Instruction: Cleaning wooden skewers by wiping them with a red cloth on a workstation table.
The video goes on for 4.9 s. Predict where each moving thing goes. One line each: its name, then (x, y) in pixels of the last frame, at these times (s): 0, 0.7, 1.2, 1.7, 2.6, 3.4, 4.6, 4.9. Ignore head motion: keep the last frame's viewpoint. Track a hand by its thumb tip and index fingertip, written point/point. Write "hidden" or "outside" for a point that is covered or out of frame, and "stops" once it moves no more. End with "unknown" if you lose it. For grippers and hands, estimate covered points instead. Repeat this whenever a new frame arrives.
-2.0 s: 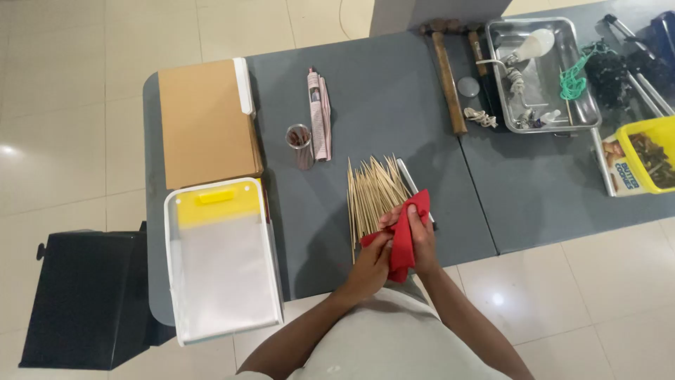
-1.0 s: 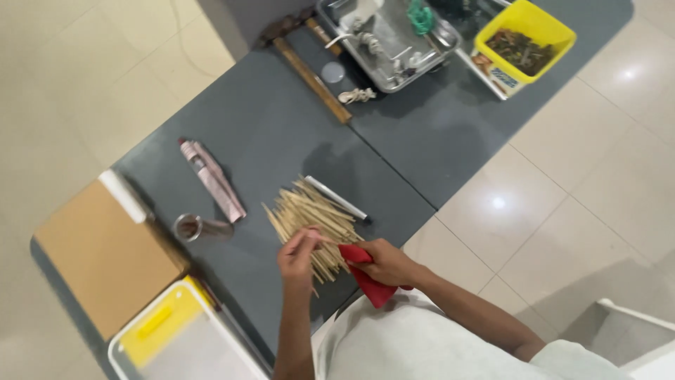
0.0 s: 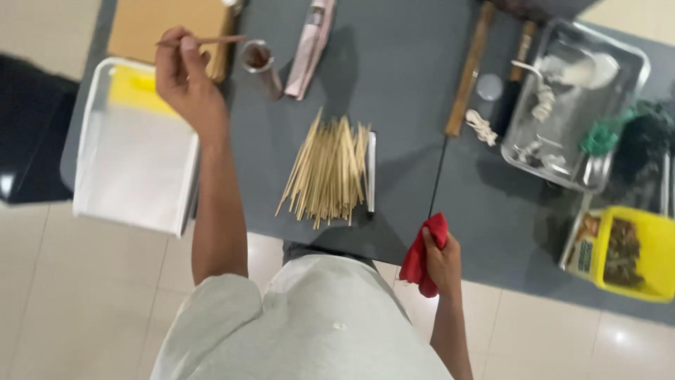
red cloth: (424, 253) (388, 233) (369, 234) (477, 305) (412, 202) (358, 178) (270, 187) (269, 225)
brown wooden stick: (201, 41) (252, 37) hidden hidden hidden hidden hidden hidden
white pen-like tube with black cap: (371, 174) (371, 174) (371, 174) (371, 174) (419, 144) (332, 152) (243, 178) (230, 208)
left hand: (184, 40)/(186, 31) (256, 41)/(255, 37) unknown
right hand: (427, 229)/(422, 235) (386, 205)/(387, 215) (370, 205)/(372, 214) (496, 281)/(491, 281) (411, 163)/(411, 166) (354, 189)/(348, 182) (263, 195)/(262, 192) (269, 238)/(265, 233)

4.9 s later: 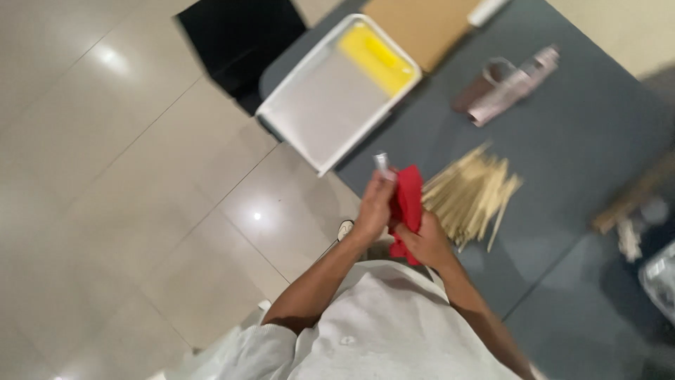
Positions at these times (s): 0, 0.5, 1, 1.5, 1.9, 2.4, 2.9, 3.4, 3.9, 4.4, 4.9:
red cloth: (407, 209) (487, 230) (535, 251) (513, 236) (503, 218) (496, 218) (506, 222) (564, 236) (597, 285) (557, 240) (490, 197)
white pen-like tube with black cap: (385, 174) (478, 179) (497, 183) (413, 130) (412, 127) stops
wooden skewer: hidden hidden hidden hidden hidden hidden (468, 151) (511, 248) (441, 139) (426, 136) (426, 136)
left hand: (390, 173)/(399, 173) (473, 203)/(479, 203) (507, 210)/(510, 215) (407, 149)/(401, 142) (390, 153)/(394, 134) (420, 192)/(418, 189) (441, 182)/(437, 176) (485, 255)/(488, 249) (422, 159)/(418, 156) (424, 187)/(422, 183) (448, 201)/(446, 198)
right hand: (401, 219)/(397, 213) (472, 238)/(469, 233) (516, 253)/(519, 247) (499, 233)/(508, 228) (486, 217)/(496, 214) (479, 216)/(483, 219) (492, 212)/(492, 209) (572, 223)/(559, 223) (613, 273)/(600, 272) (561, 227)/(554, 227) (487, 191)/(482, 187)

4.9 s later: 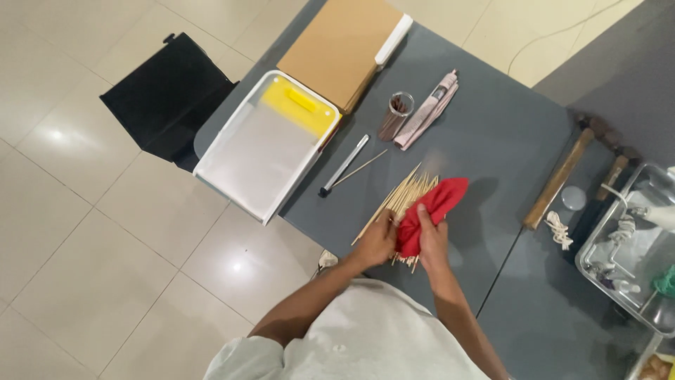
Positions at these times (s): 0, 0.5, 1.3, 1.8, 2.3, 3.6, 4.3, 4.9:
red cloth: (428, 212) (479, 221) (509, 287) (464, 265) (463, 266) (487, 252) (382, 256) (323, 272)
pair of wooden skewers: (413, 195) (395, 183) (371, 167) (365, 158) (341, 166) stops
wooden skewer: hidden hidden hidden hidden hidden (503, 245) (376, 232) (296, 257)
left hand: (393, 222)/(391, 219) (397, 254)/(397, 254) (355, 184)/(349, 174) (357, 177)/(357, 154) (363, 188)/(356, 172) (458, 273)/(455, 264) (368, 251)/(376, 251) (261, 236)/(286, 252)
right hand: (425, 207)/(420, 203) (488, 208)/(485, 206) (513, 275)/(510, 272) (463, 254)/(462, 252) (457, 255)/(457, 253) (469, 251)/(464, 241) (385, 250)/(385, 240) (334, 253)/(327, 254)

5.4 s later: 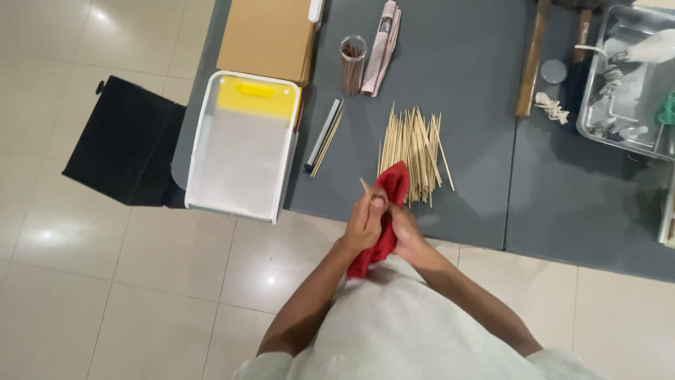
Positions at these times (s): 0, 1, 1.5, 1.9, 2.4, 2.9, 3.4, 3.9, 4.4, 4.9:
red cloth: (385, 214) (513, 204) (513, 193) (510, 177) (505, 175) (509, 176) (507, 176) (505, 146) (582, 117) (507, 153)
wooden skewer: (371, 194) (340, 138) (328, 130) (338, 137) (338, 137) (338, 137) (338, 137) hidden hidden hidden
pair of wooden skewers: hidden hidden hidden hidden hidden (375, 143) (380, 132) (495, 127) (510, 153) (484, 133)
left hand: (377, 202)/(382, 200) (335, 149)/(312, 132) (319, 145)/(310, 142) (399, 162)/(378, 153) (385, 158)/(382, 160) (379, 160)/(373, 159) (383, 157)/(374, 153) (498, 170)/(496, 165) (496, 185)/(493, 190) (481, 178)/(486, 168)
right hand: (383, 202)/(373, 203) (514, 199)/(507, 207) (510, 190)/(505, 200) (507, 172)/(503, 180) (501, 172)/(497, 182) (505, 171)/(501, 182) (503, 173)/(500, 184) (511, 140)/(494, 134) (585, 106)/(572, 104) (495, 158)/(486, 153)

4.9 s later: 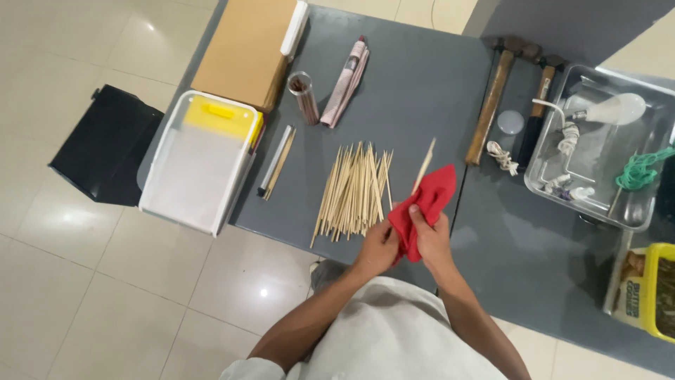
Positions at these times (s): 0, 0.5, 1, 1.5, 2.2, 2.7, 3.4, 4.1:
red cloth: (424, 207) (414, 192) (320, 201) (321, 215) (331, 229) (372, 189) (407, 237) (365, 244)
pair of wooden skewers: (418, 183) (405, 186) (289, 162) (303, 168) (286, 145) (283, 165) stops
left hand: (396, 227)/(404, 219) (365, 217)/(365, 226) (294, 176)/(306, 182) (302, 185)/(310, 189) (284, 161)/(275, 163) (343, 220)/(349, 225) (372, 231)/(374, 224) (341, 222)/(350, 221)
right hand: (412, 210)/(406, 204) (413, 181)/(415, 175) (311, 202)/(314, 202) (311, 214)/(315, 217) (327, 226)/(331, 230) (364, 184)/(358, 184) (402, 232)/(401, 233) (355, 245)/(355, 247)

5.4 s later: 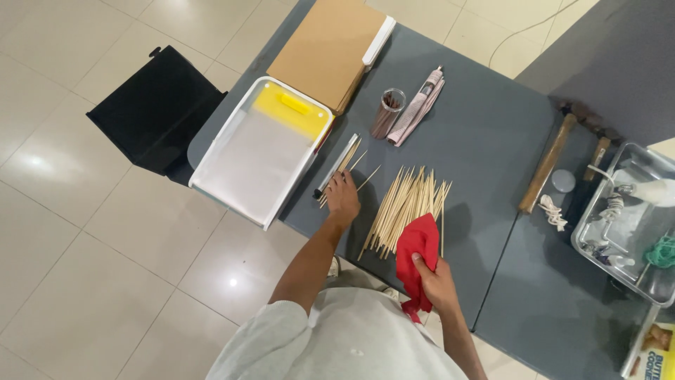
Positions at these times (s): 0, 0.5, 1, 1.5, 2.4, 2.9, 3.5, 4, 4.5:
red cloth: (418, 259) (452, 261) (475, 278) (498, 288) (461, 260) (466, 224) (372, 252) (389, 262) (439, 274)
pair of wooden skewers: hidden hidden hidden (404, 203) (468, 245) (394, 218) (355, 197) (334, 207) (456, 223)
left hand: (352, 196)/(342, 172) (352, 197)/(351, 190) (394, 224)/(388, 217) (403, 220)/(395, 219) (457, 289)/(457, 274) (396, 247)/(400, 251) (358, 226)/(367, 219) (338, 205)/(352, 209) (451, 246)/(455, 249)
right hand: (416, 254)/(414, 256) (450, 255)/(445, 258) (475, 274)/(469, 275) (499, 282)/(491, 282) (464, 253)/(457, 245) (476, 216)/(472, 204) (367, 248)/(364, 240) (393, 256)/(389, 247) (446, 257)/(433, 248)

